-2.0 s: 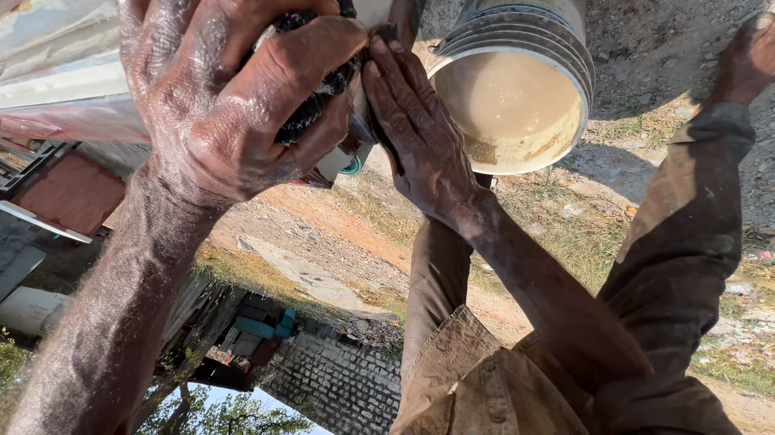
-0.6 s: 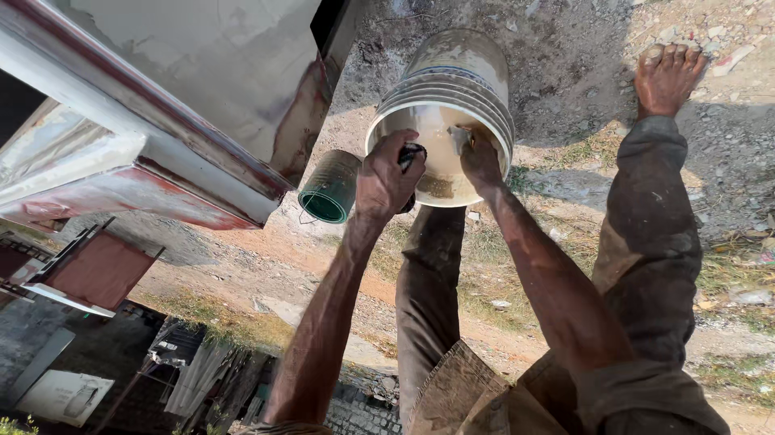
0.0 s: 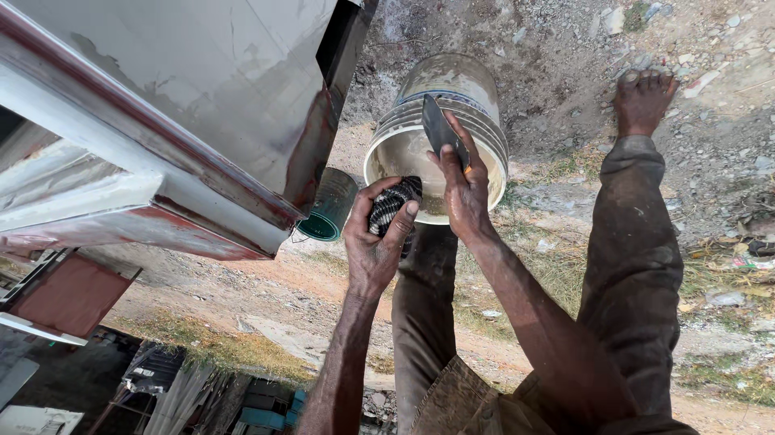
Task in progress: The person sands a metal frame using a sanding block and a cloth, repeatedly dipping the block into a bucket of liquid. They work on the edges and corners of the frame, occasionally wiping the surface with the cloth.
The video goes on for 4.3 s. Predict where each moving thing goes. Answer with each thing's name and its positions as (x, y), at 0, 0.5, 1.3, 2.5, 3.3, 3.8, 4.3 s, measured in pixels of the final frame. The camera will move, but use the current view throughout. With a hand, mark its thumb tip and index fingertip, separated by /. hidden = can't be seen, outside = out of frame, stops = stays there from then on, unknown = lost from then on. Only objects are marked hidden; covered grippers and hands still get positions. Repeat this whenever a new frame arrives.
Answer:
black and white striped cloth: (394, 205) (391, 95) (381, 127) stops
dark flat sanding block: (442, 130) hidden hidden hidden (366, 28) hidden hidden
left hand: (413, 208)/(395, 183) (396, 102)/(385, 77) (388, 124)/(379, 115) stops
right hand: (447, 147)/(446, 117) outside (345, 4)/outside (356, 23)/outside (368, 52)/(366, 28) (361, 25)/outside (376, 32)/outside

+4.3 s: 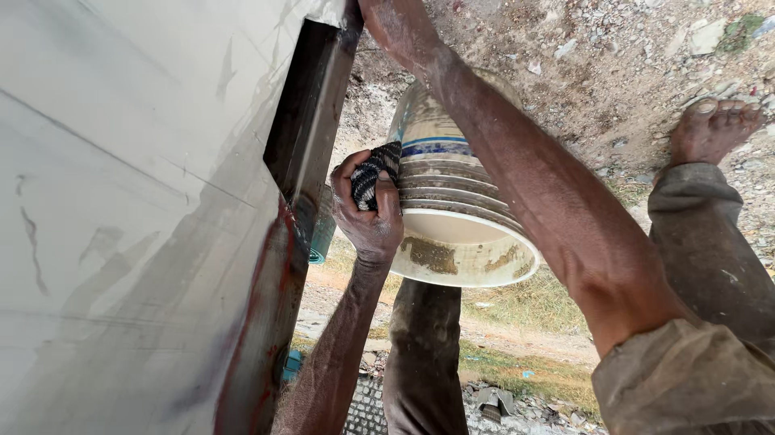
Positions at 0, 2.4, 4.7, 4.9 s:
right hand: (364, 32)/outside (336, 2)/outside unknown

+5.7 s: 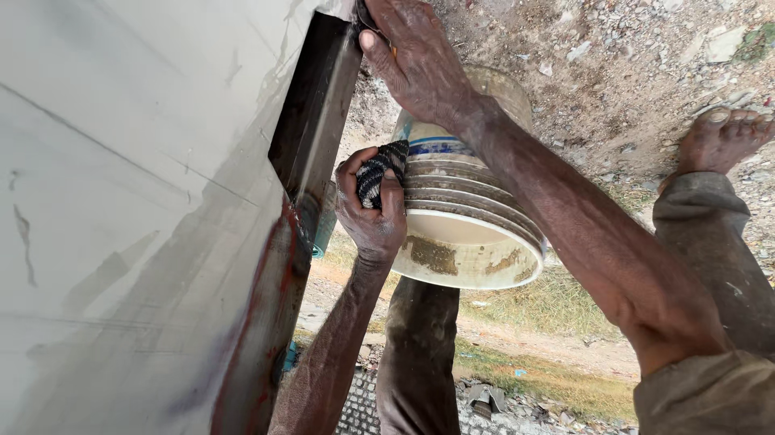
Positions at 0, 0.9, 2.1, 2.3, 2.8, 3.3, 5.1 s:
black and white striped cloth: (381, 172) (379, 173) (376, 169) (371, 173) (374, 161) (443, 195) hidden
dark flat sanding block: (363, 17) hidden (356, 53) (347, 46) (484, 194) (468, 188) (521, 268)
left hand: (389, 172)/(372, 153) (387, 174)/(371, 152) (386, 170)/(370, 146) (388, 165)/(372, 142) (376, 159)/(362, 138) (465, 188)/(448, 174) unknown

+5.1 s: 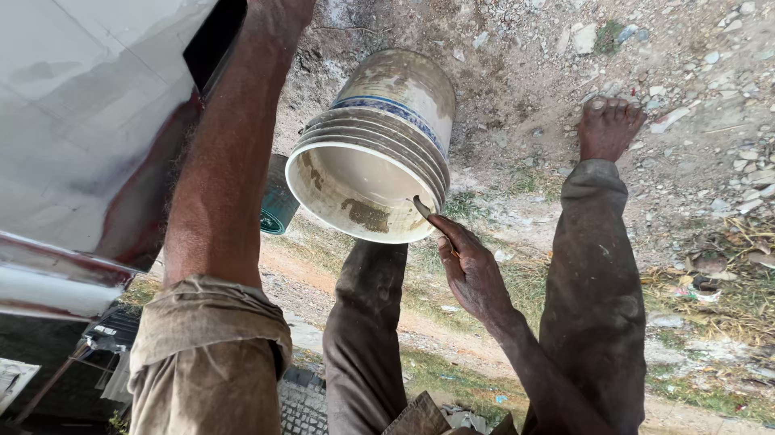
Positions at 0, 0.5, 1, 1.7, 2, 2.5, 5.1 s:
dark flat sanding block: (429, 216) (419, 210) (417, 227) (393, 196) (321, 12) outside hidden
right hand: (439, 240)/(432, 215) (433, 235)/(424, 213) (428, 246)/(420, 229) (389, 205)/(397, 197) (319, 33)/outside (291, 30)/outside unknown

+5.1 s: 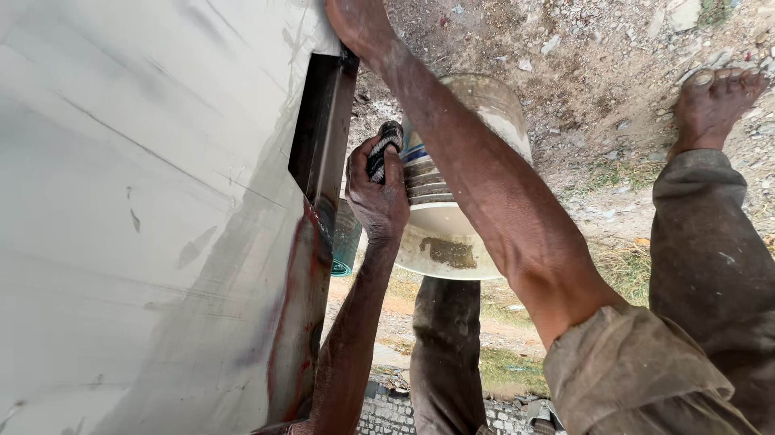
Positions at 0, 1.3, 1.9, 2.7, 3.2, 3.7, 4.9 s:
black and white striped cloth: (385, 149) (385, 148) (388, 149) (383, 150) (374, 134) (284, 228) hidden
dark flat sanding block: hidden hidden hidden hidden (448, 127) (526, 269) (547, 263)
left hand: (390, 152)/(379, 141) (391, 148)/(380, 138) (392, 150)/(382, 139) (392, 143)/(377, 135) (377, 128)/(365, 119) (341, 277)/(322, 251) unknown

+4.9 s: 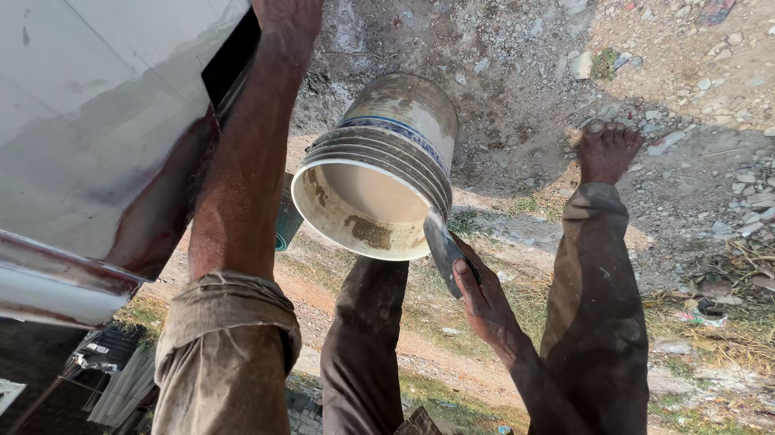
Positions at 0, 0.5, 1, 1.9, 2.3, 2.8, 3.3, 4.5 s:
black and white striped cloth: hidden (357, 47) (361, 127) (366, 236) (406, 181) (375, 190) (389, 189) hidden
dark flat sanding block: (446, 254) (444, 249) (444, 249) (403, 212) (416, 171) (402, 184) (394, 200) hidden
right hand: (460, 263)/(448, 238) (456, 260)/(446, 234) (457, 257)/(446, 235) (407, 225)/(405, 206) (396, 163)/(412, 155) (397, 178)/(397, 152) (385, 200)/(389, 173) (301, 245)/(295, 231)

